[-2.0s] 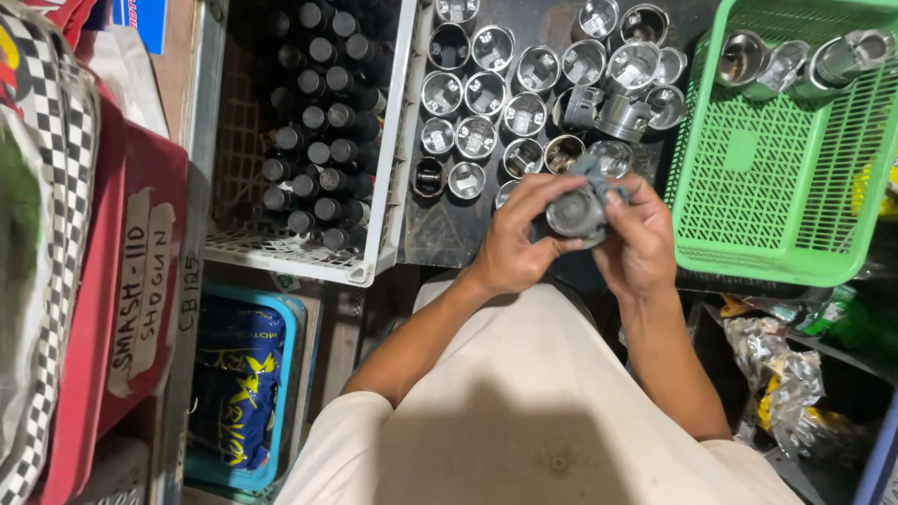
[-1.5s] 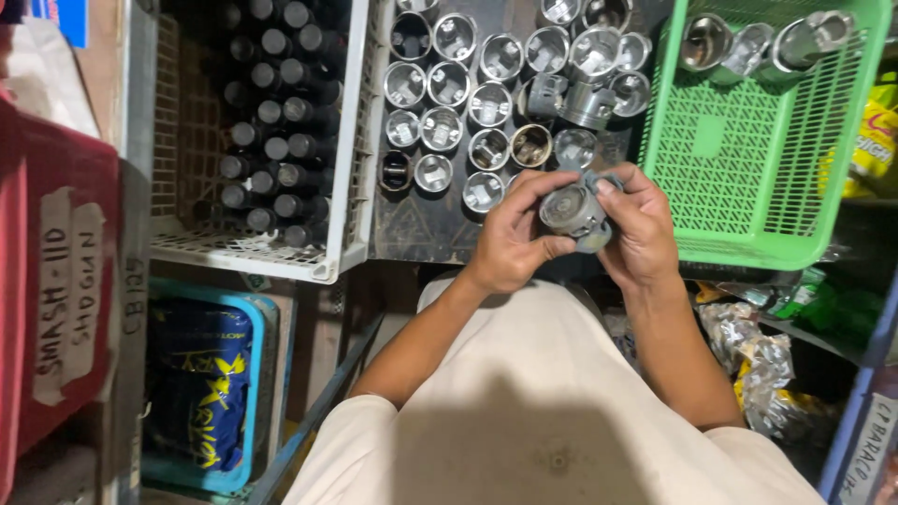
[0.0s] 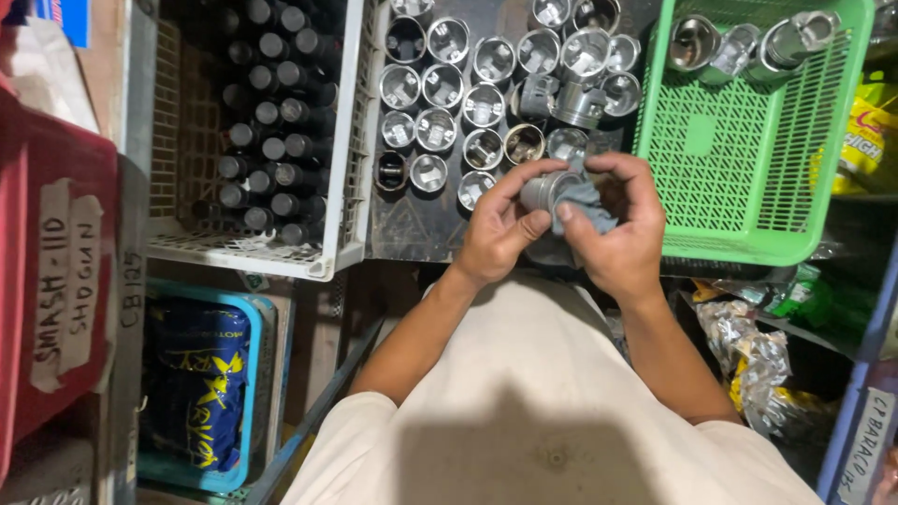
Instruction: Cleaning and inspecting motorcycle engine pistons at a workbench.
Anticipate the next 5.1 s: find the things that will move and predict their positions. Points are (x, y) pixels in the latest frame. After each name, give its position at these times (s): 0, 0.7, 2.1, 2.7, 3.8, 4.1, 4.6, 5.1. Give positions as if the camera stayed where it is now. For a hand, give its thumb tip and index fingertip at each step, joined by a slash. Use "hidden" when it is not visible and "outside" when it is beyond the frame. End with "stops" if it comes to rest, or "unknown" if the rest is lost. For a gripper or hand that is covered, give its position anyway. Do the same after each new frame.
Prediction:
silver piston: (550, 194) (511, 181) (612, 253) (519, 228) (656, 266) (642, 270) (560, 227) (520, 227)
grey cleaning cloth: (585, 208) (541, 198) (643, 283) (546, 273) (685, 307) (674, 314) (585, 298) (542, 289)
left hand: (555, 216)/(566, 162) (529, 203)/(521, 150) (642, 281)/(627, 222) (530, 244)/(532, 194) (673, 288)/(661, 232) (657, 290)/(645, 237) (575, 252)/(572, 199) (535, 251)/(537, 198)
right hand: (552, 207)/(584, 165) (539, 177)/(535, 149) (641, 239)/(635, 225) (549, 242)/(546, 223) (688, 266)/(683, 257) (672, 267)/(668, 261) (588, 256)/(581, 246) (554, 259)/(547, 249)

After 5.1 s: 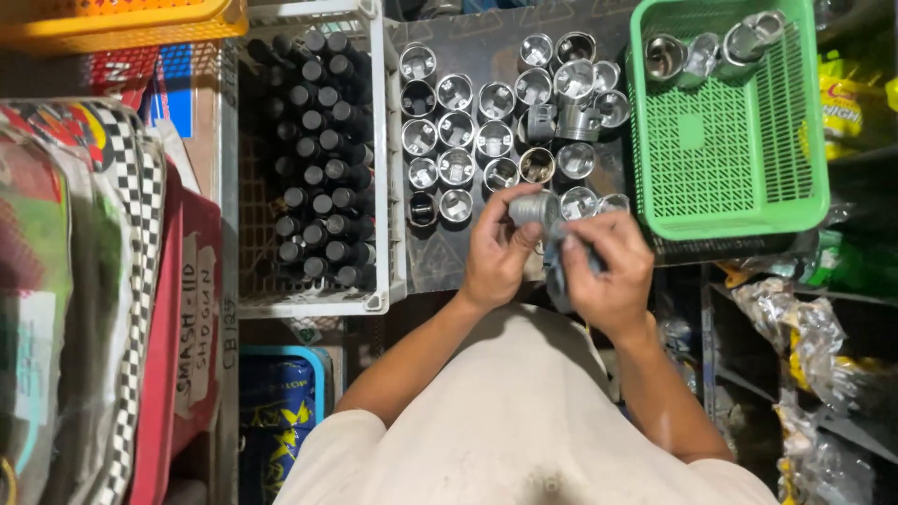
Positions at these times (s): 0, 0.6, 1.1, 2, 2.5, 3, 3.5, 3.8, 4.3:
silver piston: (533, 210) (612, 227) (625, 261) (539, 259) (577, 239) (628, 252) (598, 234) (563, 241) (580, 218)
grey cleaning cloth: (561, 264) (644, 281) (659, 299) (563, 299) (598, 299) (655, 304) (618, 288) (579, 280) (592, 285)
left hand: (549, 227)/(544, 186) (627, 239)/(612, 200) (643, 274)/(626, 236) (548, 275)/(548, 234) (586, 249)/(577, 211) (658, 272)/(625, 231) (611, 257)/(588, 203) (590, 266)/(565, 209) (601, 244)/(573, 191)
right hand: (567, 235)/(560, 227) (645, 245)/(641, 236) (651, 257)/(645, 251) (570, 258)/(566, 248) (612, 258)/(607, 241) (657, 261)/(655, 247) (624, 240)/(615, 225) (587, 222)/(583, 209) (595, 236)/(595, 222)

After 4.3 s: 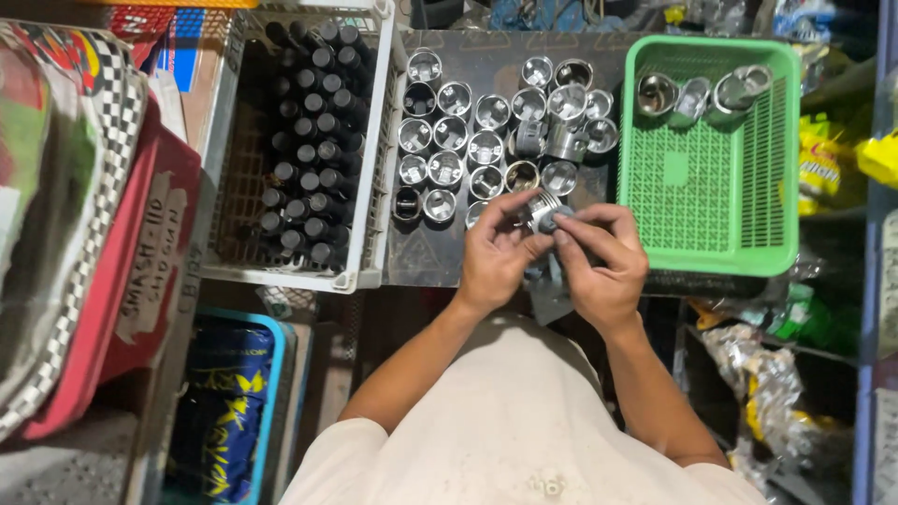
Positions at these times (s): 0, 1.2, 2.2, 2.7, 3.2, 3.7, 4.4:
silver piston: (544, 213) (520, 213) (580, 216) (537, 220) (484, 208) (501, 211) (546, 207)
grey cleaning cloth: (550, 278) (533, 263) (591, 261) (563, 278) (517, 269) (510, 279) (573, 277)
left hand: (562, 240)/(542, 189) (544, 242)/(520, 188) (615, 252)/(585, 182) (565, 234)/(527, 182) (475, 228)/(474, 175) (523, 242)/(495, 184) (577, 226)/(530, 188)
right hand: (557, 231)/(557, 217) (544, 201)/(540, 190) (607, 195)/(602, 185) (574, 241)/(568, 214) (547, 217)/(538, 192) (520, 254)/(520, 210) (585, 263)/(561, 203)

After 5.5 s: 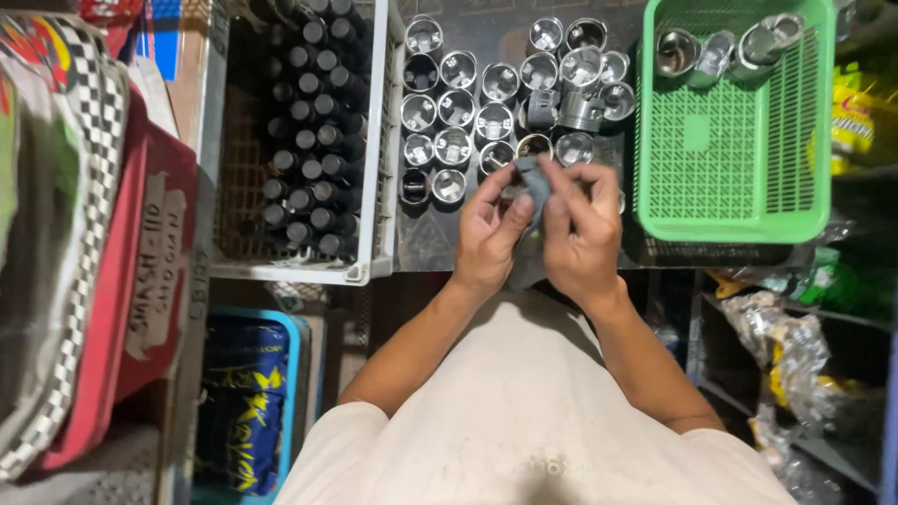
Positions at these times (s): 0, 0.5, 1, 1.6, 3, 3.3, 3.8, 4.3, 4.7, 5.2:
silver piston: (519, 199) (579, 191) (552, 185) (540, 205) (537, 178) (580, 177) (698, 99) (673, 48) (680, 45) (680, 45)
grey cleaning cloth: (532, 224) (611, 244) (591, 249) (545, 260) (562, 255) (596, 234) (725, 194) (708, 164) (670, 151) (492, 169)
left hand: (529, 205)/(525, 165) (630, 217)/(582, 162) (581, 218)/(538, 164) (549, 238)/(531, 174) (543, 185)/(523, 155) (576, 164)/(573, 166) (712, 118)/(696, 107) (684, 140)/(681, 122) (529, 150)/(522, 134) (404, 184)/(390, 150)
right hand: (551, 196)/(540, 157) (630, 190)/(613, 161) (599, 202)/(587, 179) (574, 198)/(550, 183) (566, 208)/(565, 181) (596, 205)/(606, 180) (748, 101)/(745, 95) (702, 55)/(699, 45) (667, 68)/(657, 59) (482, 136)/(487, 98)

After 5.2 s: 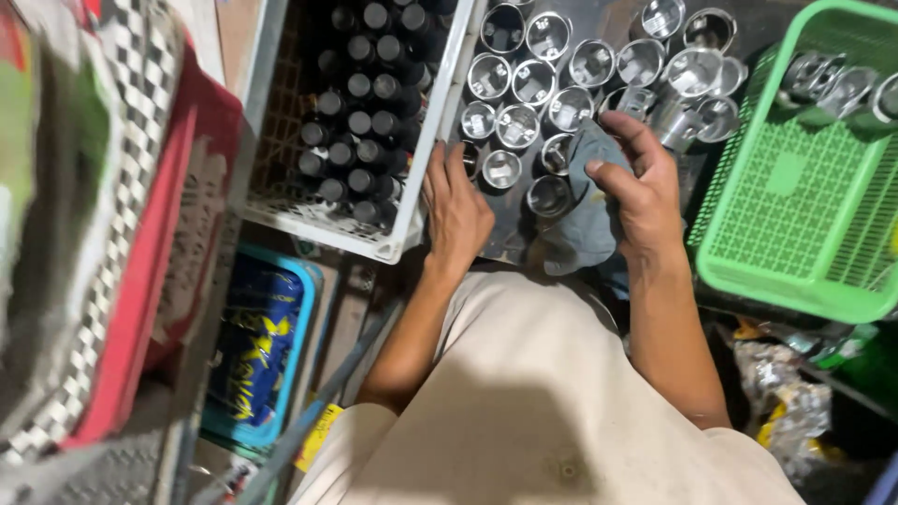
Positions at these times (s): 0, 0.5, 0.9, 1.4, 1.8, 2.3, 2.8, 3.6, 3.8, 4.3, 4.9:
grey cleaning cloth: (585, 203) (568, 212) (622, 217) (677, 261) (619, 269) (629, 250) (742, 281) (636, 281) (624, 276) (669, 287) (727, 296)
dark stained piston: (464, 159) (481, 175) (560, 192) (630, 233) (589, 224) (591, 226) (683, 245) (611, 217) (594, 224) (627, 236) (626, 206)
left hand: (468, 181)/(464, 141) (499, 184)/(471, 148) (588, 213)/(549, 169) (679, 277)/(635, 224) (606, 266)/(581, 211) (607, 259)/(610, 228) (696, 292)/(713, 246) (614, 254)/(610, 179) (588, 261)/(589, 186) (630, 266)/(634, 201) (624, 249)/(623, 184)
right hand: (587, 166)/(603, 116) (602, 174)/(600, 157) (616, 212)/(612, 187) (673, 238)/(686, 190) (607, 229)/(606, 212) (592, 268)/(621, 213) (707, 293)/(720, 256) (651, 248)/(639, 217) (598, 245)/(609, 220) (641, 247)/(645, 226) (757, 251)/(742, 236)

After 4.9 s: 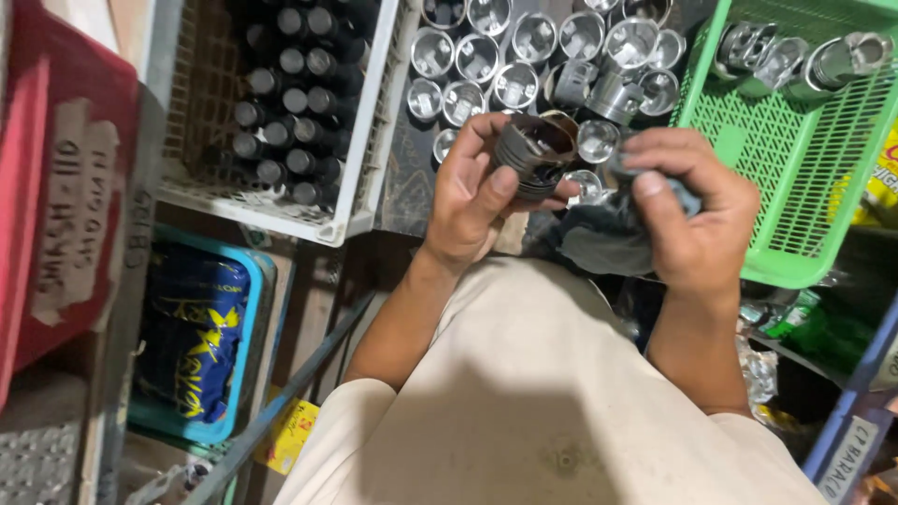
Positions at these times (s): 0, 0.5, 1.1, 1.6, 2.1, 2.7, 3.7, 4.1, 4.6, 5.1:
grey cleaning cloth: (617, 227) (525, 226) (588, 216) (627, 239) (554, 242) (542, 248) (601, 230) (548, 232) (565, 237) (631, 228)
dark stained piston: (533, 151) (465, 134) (540, 200) (584, 202) (505, 205) (510, 208) (550, 201) (502, 198) (517, 206) (579, 206)
left hand: (510, 180)/(517, 122) (426, 136)/(469, 109) (540, 245)/(546, 165) (590, 240)/(577, 170) (506, 245)/(497, 168) (503, 241)/(502, 183) (552, 235)/(543, 166) (501, 232)/(495, 164) (515, 245)/(517, 168) (581, 241)/(573, 171)
right hand: (641, 180)/(628, 167) (524, 188)/(521, 168) (561, 209)/(564, 180) (604, 205)/(595, 195) (525, 216)/(521, 208) (538, 222)/(534, 204) (561, 209)/(565, 200) (515, 204)/(524, 204) (539, 215)/(539, 195) (595, 220)/(593, 205)

